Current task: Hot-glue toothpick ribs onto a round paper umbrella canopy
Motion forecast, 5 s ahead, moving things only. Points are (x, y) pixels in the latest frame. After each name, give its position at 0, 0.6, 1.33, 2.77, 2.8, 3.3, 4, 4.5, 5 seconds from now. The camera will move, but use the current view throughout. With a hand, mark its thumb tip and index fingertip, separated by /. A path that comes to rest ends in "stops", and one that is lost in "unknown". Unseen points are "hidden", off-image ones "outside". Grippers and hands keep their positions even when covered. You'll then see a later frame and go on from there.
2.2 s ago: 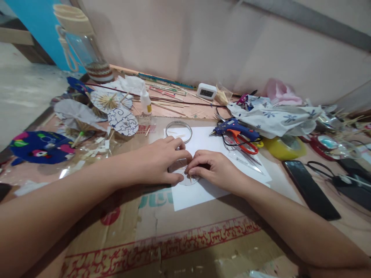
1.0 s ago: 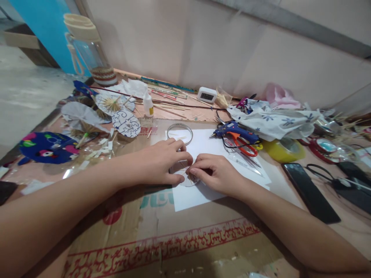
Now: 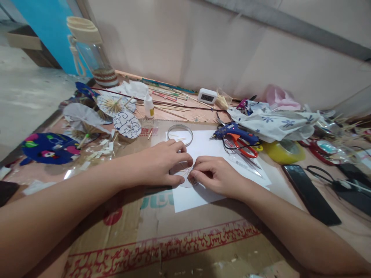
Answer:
blue hot glue gun: (232, 131) (232, 131) (230, 131) (227, 162) (227, 163) (223, 167) (228, 154) (222, 164) (221, 172)
left hand: (182, 179)/(187, 169) (181, 179)/(188, 169) (184, 163)/(188, 157) (180, 173)/(188, 163) stops
right hand: (193, 171)/(192, 184) (193, 174)/(191, 186) (237, 137)/(233, 126) unknown

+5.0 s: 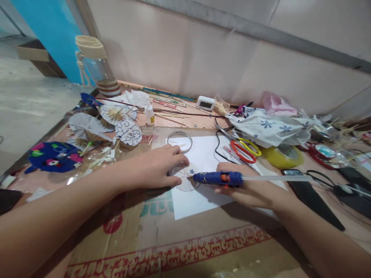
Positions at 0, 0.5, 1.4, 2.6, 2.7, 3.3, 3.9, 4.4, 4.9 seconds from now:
right hand: (214, 188)/(223, 187) (214, 190)/(224, 189) (213, 188)/(223, 189) (215, 188)/(222, 190) (214, 189)/(222, 189) (215, 191)/(223, 190) (216, 193)/(226, 192) (219, 195)/(229, 192) (219, 196)/(228, 192)

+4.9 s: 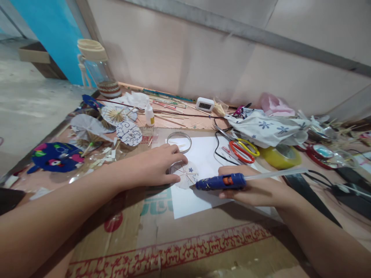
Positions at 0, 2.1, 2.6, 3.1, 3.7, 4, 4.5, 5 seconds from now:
blue hot glue gun: (222, 182) (224, 139) stops
thin wooden toothpick rib: hidden hidden hidden (177, 145) (195, 187) (193, 186) (192, 187) (190, 187)
left hand: (178, 177)/(186, 165) (177, 177)/(184, 164) (176, 178)/(182, 166) (175, 179)/(184, 165) (179, 185)/(187, 172) stops
right hand: (218, 195)/(226, 191) (215, 136)/(216, 131) (181, 143)/(178, 143) (178, 145)/(177, 146) (197, 180)/(196, 181) (194, 179)/(192, 184) (192, 182)/(191, 188) (191, 180)/(187, 185)

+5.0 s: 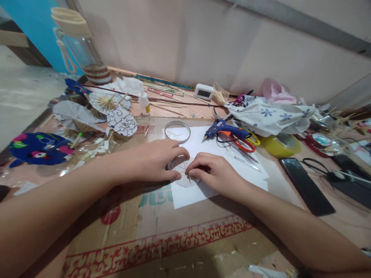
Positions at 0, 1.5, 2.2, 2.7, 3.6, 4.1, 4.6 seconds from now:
blue hot glue gun: (224, 128) (224, 128) (224, 128) (224, 128) (224, 128) (220, 129) (226, 121)
right hand: (190, 171)/(186, 176) (192, 174)/(190, 186) (192, 174)/(191, 185) (197, 170)/(191, 179) (202, 163)/(195, 170) (239, 135)/(229, 124) (238, 132)/(235, 122)

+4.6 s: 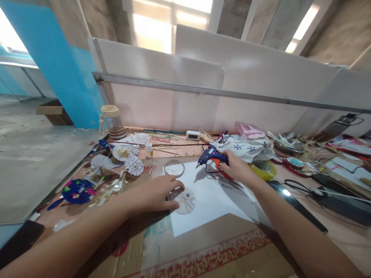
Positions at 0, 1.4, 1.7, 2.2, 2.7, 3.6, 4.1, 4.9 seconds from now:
blue hot glue gun: (213, 156) (213, 179) (209, 188) (210, 194) (207, 198) (207, 205) (207, 202) (208, 202)
right hand: (222, 164)/(219, 156) (208, 188)/(212, 190) (203, 198)/(205, 197) (203, 202)/(211, 201) (203, 203)/(210, 204) (210, 206)/(209, 209) (205, 206)/(210, 208) (204, 208)/(211, 209)

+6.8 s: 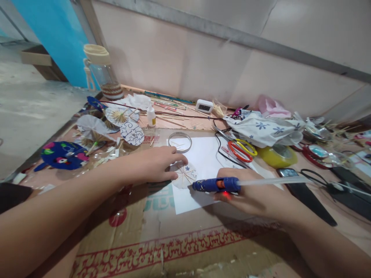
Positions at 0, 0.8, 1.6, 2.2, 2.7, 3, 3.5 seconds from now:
blue hot glue gun: (218, 185) (223, 181) (222, 135) stops
thin wooden toothpick rib: hidden hidden hidden hidden (185, 147) (198, 168) (195, 174)
right hand: (216, 194)/(219, 195) (220, 192)/(225, 189) (211, 125)/(217, 136) (176, 145)/(177, 148) (188, 148)/(180, 146) (202, 165)/(193, 167) (197, 168)/(195, 172)

